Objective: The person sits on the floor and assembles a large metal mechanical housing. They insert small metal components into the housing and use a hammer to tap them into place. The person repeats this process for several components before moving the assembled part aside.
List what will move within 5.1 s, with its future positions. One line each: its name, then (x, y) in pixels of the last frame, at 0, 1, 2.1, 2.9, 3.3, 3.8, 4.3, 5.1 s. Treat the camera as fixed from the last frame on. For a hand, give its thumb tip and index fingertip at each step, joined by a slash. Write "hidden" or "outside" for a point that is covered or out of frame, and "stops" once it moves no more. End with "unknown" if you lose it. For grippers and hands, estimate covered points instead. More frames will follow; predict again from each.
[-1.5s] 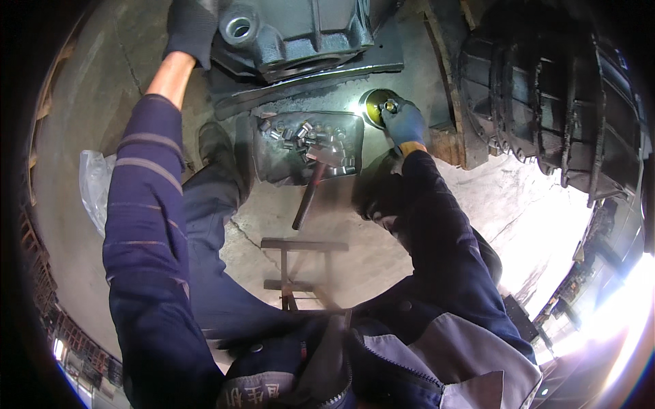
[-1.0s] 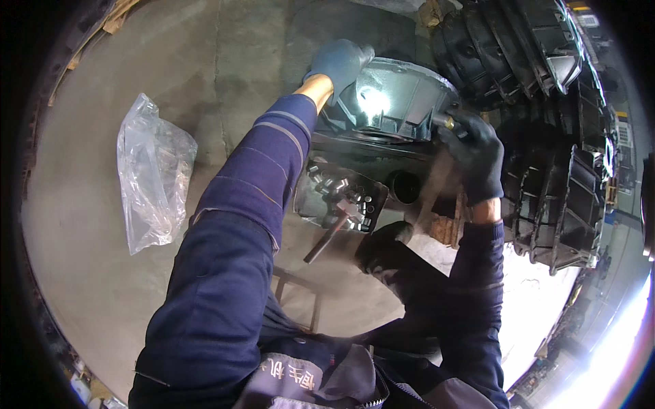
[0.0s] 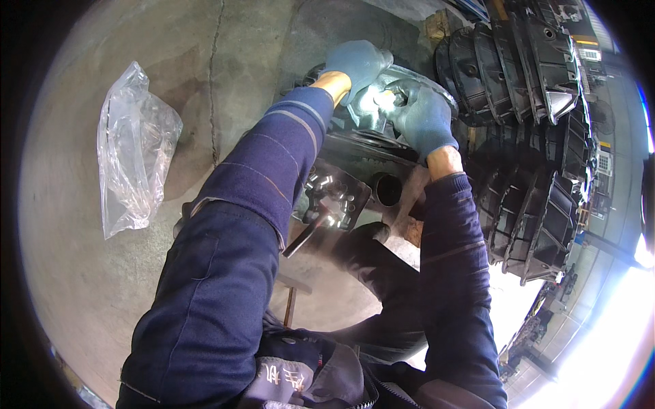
red-handled hammer: (310, 229) (310, 229) (343, 218) (427, 115) (413, 118) (413, 137) (311, 213) (302, 215)
left hand: (387, 57)/(371, 64) (385, 57)/(371, 64) (379, 53)/(360, 55) (382, 54)/(367, 59) (384, 55)/(368, 60) (379, 50)/(364, 56) (363, 41)/(349, 48) (369, 42)/(355, 40)
right hand: (387, 105)/(397, 97) (377, 107)/(395, 98) (329, 233)/(327, 232) (414, 156)/(427, 154) (405, 158)/(420, 159) (391, 174)/(402, 177) (304, 225)/(301, 229) (354, 201)/(350, 197)

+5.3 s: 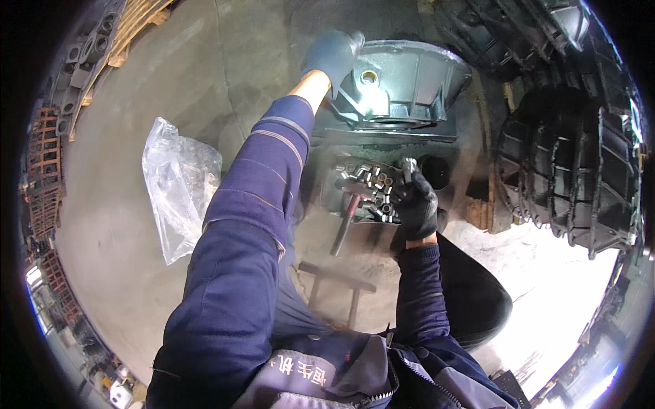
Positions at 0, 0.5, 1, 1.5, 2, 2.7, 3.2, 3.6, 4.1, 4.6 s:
red-handled hammer: (349, 215) (349, 215) (349, 215) (349, 218) (396, 189) (533, 14) (505, 0) (421, 72) (420, 80) (408, 93)
cylindrical steel driver punch: (408, 169) (381, 68) (372, 74) stops
left hand: (358, 35)/(346, 47) (367, 40)/(358, 47) (367, 39)/(359, 44) (355, 31)/(340, 30) (360, 37)/(355, 47) (368, 34)/(359, 45) (368, 35)/(361, 47) stops
right hand: (416, 174)/(407, 163) (382, 79)/(394, 60) (379, 88)/(384, 69) (338, 235)/(339, 238) (386, 219)/(385, 221) (513, 104)/(520, 110) (499, 91)/(514, 96) (447, 134)/(461, 127) (455, 132)/(465, 130) (438, 129)/(454, 129)

